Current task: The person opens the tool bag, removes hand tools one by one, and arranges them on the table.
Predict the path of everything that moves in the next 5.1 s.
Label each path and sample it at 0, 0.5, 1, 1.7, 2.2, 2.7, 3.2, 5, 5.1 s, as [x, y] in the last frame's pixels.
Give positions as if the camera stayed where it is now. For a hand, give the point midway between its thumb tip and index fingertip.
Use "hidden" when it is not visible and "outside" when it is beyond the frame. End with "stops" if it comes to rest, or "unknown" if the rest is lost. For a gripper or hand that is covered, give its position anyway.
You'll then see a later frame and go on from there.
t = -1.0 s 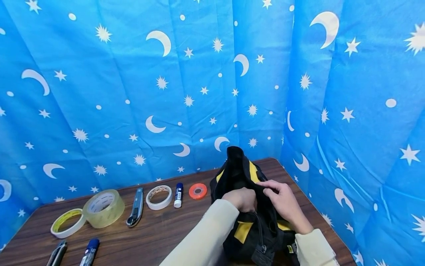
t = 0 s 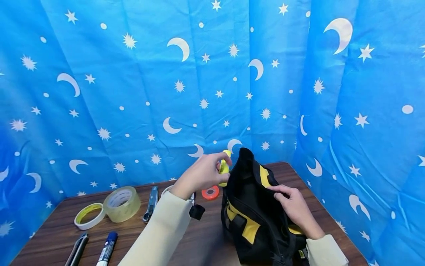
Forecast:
yellow glue stick: [225, 167] [178, 200] [142, 240] [134, 249] [138, 250] [138, 242] stops
left hand: [220, 170] [177, 197] [142, 233] [132, 236] [139, 234] [166, 222] [214, 198] [263, 224] [264, 223]
right hand: [261, 189] [260, 194] [260, 193] [260, 194] [260, 194] [261, 192] [265, 188] [273, 183] [272, 183]

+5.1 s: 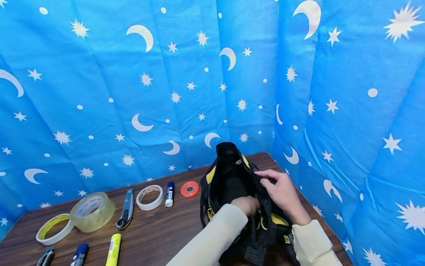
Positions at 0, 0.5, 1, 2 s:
light green scissors: [262, 222] [253, 197] [210, 169] hidden
left hand: [243, 213] [237, 200] [192, 183] unknown

